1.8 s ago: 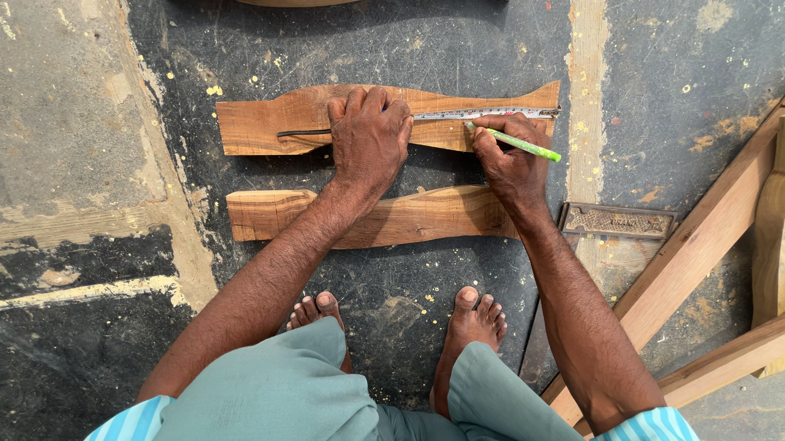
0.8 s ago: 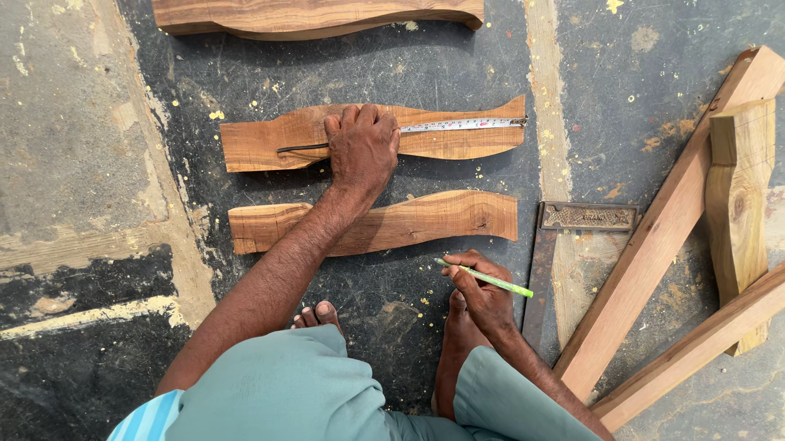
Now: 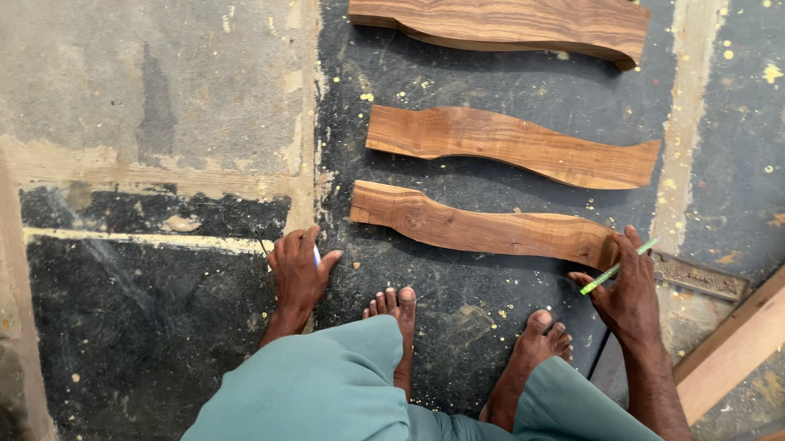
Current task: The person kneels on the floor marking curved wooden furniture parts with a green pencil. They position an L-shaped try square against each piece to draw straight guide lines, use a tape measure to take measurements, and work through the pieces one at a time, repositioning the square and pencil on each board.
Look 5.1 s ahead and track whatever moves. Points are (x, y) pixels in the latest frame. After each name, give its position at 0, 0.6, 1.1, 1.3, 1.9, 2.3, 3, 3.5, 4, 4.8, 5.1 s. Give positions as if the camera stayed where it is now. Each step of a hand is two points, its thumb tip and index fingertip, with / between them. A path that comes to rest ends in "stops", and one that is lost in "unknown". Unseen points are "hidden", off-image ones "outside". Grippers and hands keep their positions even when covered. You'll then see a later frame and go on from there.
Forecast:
green pencil: (618, 266) (641, 258) (649, 242) (646, 244) (657, 231) (631, 269) (638, 263) (642, 259) (660, 282) (682, 293) (685, 293)
curved wooden leg with dark knots: (485, 232) (493, 225) (501, 205) (497, 205) (497, 219) (475, 219) (493, 220) (500, 222) (475, 226) (478, 231) (483, 227)
curved wooden leg with pointed foot: (512, 141) (512, 141) (512, 141) (512, 141) (512, 157) stops
left hand: (341, 257)/(315, 229) (387, 224)/(368, 174) (390, 203)/(358, 140) (387, 203)/(364, 146) (384, 218)/(364, 165) (365, 218)/(342, 162) (375, 223)/(348, 152) (367, 224)/(394, 138) (351, 233)/(385, 150) (352, 236)/(389, 158) (364, 232)/(401, 151)
right hand: (571, 281)/(616, 235) (595, 265)/(640, 228) (600, 243)/(658, 207) (608, 241)/(670, 204) (641, 218)/(662, 196) (620, 254)/(639, 238) (600, 259)/(641, 232) (594, 269)/(640, 231) (609, 271)/(652, 264) (635, 275)/(672, 273) (641, 273)/(676, 272)

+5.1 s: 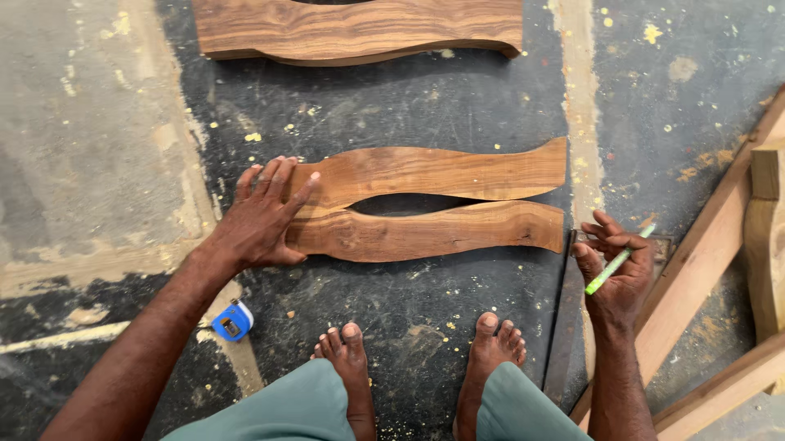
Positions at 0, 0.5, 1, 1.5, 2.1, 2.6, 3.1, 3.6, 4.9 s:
green pencil: (619, 260) (638, 249) (568, 263) (597, 277) (431, 271) (467, 300) (612, 340) (679, 370) (466, 295)
curved wooden leg with dark knots: (422, 234) (450, 218) (448, 221) (417, 236) stops
short straight wooden plank: (734, 385) (734, 385) (734, 385) (734, 385) (734, 385) (734, 385) (734, 385) (734, 385) (445, 184)
left hand: (303, 267)/(320, 176) (256, 282)/(246, 261) (336, 206)/(317, 187) (304, 214)/(296, 197) (310, 248)/(294, 222) (296, 267)/(278, 239) (262, 284)/(249, 261) (262, 333)/(236, 316) (437, 175)/(418, 158)
right hand: (578, 249)/(609, 240) (596, 236)/(620, 231) (543, 244)/(529, 223) (578, 254)/(556, 249) (404, 273)/(393, 263) (441, 295)/(433, 283) (604, 310)/(601, 299) (637, 332)/(682, 342) (423, 299)/(463, 264)

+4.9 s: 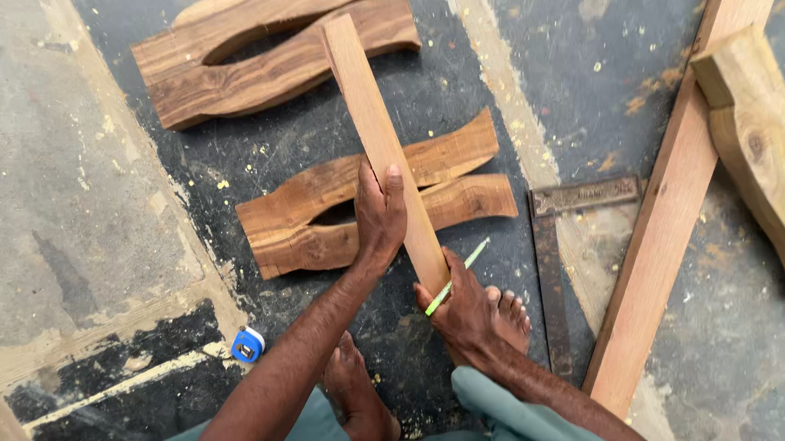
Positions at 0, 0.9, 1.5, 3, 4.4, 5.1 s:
green pencil: (456, 277) (456, 270) (458, 268) (457, 158) (469, 275) (480, 268)
short straight wooden plank: (392, 178) (411, 197) (412, 196) (416, 196) (423, 203) (439, 194)
left hand: (395, 172)/(381, 161) (418, 186)/(396, 149) (418, 185)/(397, 149) (427, 186)/(402, 148) (427, 185)/(406, 147) (432, 172)/(411, 134)
right hand: (416, 289)/(447, 247) (418, 280)/(447, 242) (417, 279)/(448, 244) (455, 166)/(451, 154) (448, 271)/(453, 257) (463, 263)/(464, 239)

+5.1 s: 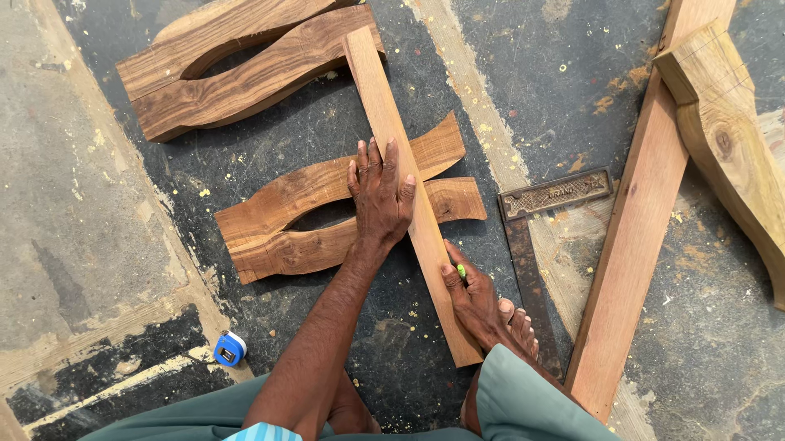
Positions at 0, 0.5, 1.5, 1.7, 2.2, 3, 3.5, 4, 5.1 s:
green pencil: (461, 272) (461, 268) (459, 268) (459, 268) (486, 262) (460, 196) (448, 183) (438, 160) (746, 374)
short straight wooden plank: (413, 198) (412, 195) (410, 192) (411, 192) (411, 192) (414, 191) (413, 191) (412, 191) (767, 255)
left hand: (411, 176)/(389, 140) (410, 177)/(388, 141) (410, 178)/(388, 142) (410, 177)/(388, 141) (412, 178)/(390, 142) (417, 177)/(395, 141) (417, 177)/(394, 142) (416, 177)/(393, 141) (221, 275)/(216, 291)
right hand: (442, 267)/(446, 243) (444, 264)/(448, 244) (442, 264)/(446, 246) (441, 264)/(445, 244) (469, 250)/(464, 253) (456, 203)/(453, 203) (442, 187)/(436, 177) (428, 167)/(426, 151) (690, 349)/(726, 347)

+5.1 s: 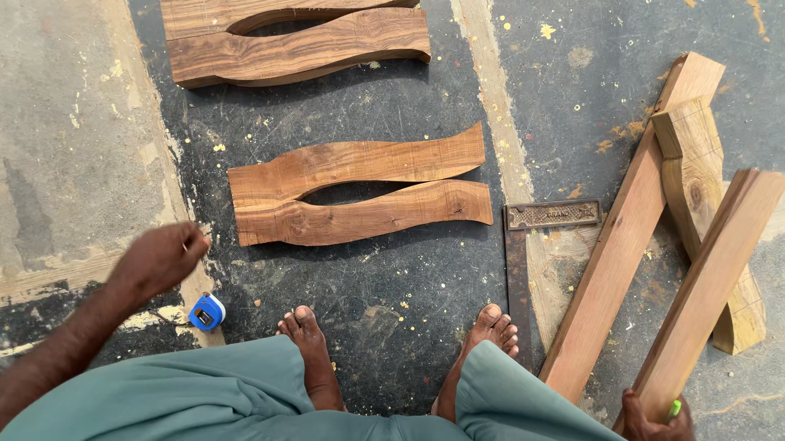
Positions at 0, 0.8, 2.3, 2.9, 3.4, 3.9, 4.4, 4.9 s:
green pencil: (675, 409) (315, 258) (254, 245) (305, 258) (296, 260) (196, 224) (205, 263) (220, 284)
metal L-shaped try square: (515, 232) (515, 232) hidden (281, 156) (276, 157) (172, 153) (161, 214) (216, 232)
left hand: (208, 237)/(197, 253) (325, 250)/(360, 255) (266, 239)/(299, 246) (313, 249)/(318, 260) (304, 247)/(313, 260) (208, 211)/(246, 221) (215, 242)/(243, 235) (231, 265)/(261, 270)
right hand: (631, 382)/(660, 384) (501, 242)/(492, 215) unknown

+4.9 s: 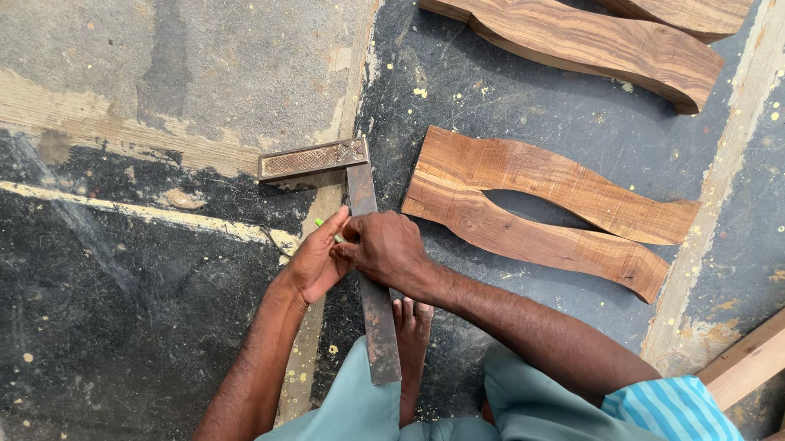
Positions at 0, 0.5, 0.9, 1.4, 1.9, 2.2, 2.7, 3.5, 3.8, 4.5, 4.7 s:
green pencil: (324, 227) (390, 261) (404, 268) (434, 251) (439, 251) (437, 249) (438, 248) (440, 247) (529, 219) (469, 229) (465, 229)
metal L-shaped try square: (361, 180) (357, 178) (403, 169) (441, 165) (445, 156) stops
left hand: (340, 212)/(364, 228) (349, 224)/(351, 236) (362, 156)/(373, 116) (424, 156)/(443, 113) (429, 158)/(452, 108) stops
right hand: (338, 249)/(347, 240) (373, 269)/(372, 267) (377, 273)/(376, 268) (415, 249)/(405, 246) (421, 247)/(418, 242) (420, 245)/(412, 254) (420, 245)/(412, 254) (430, 248)/(423, 258) (530, 216)/(510, 217) (460, 238)/(464, 218) (458, 240)/(460, 220)

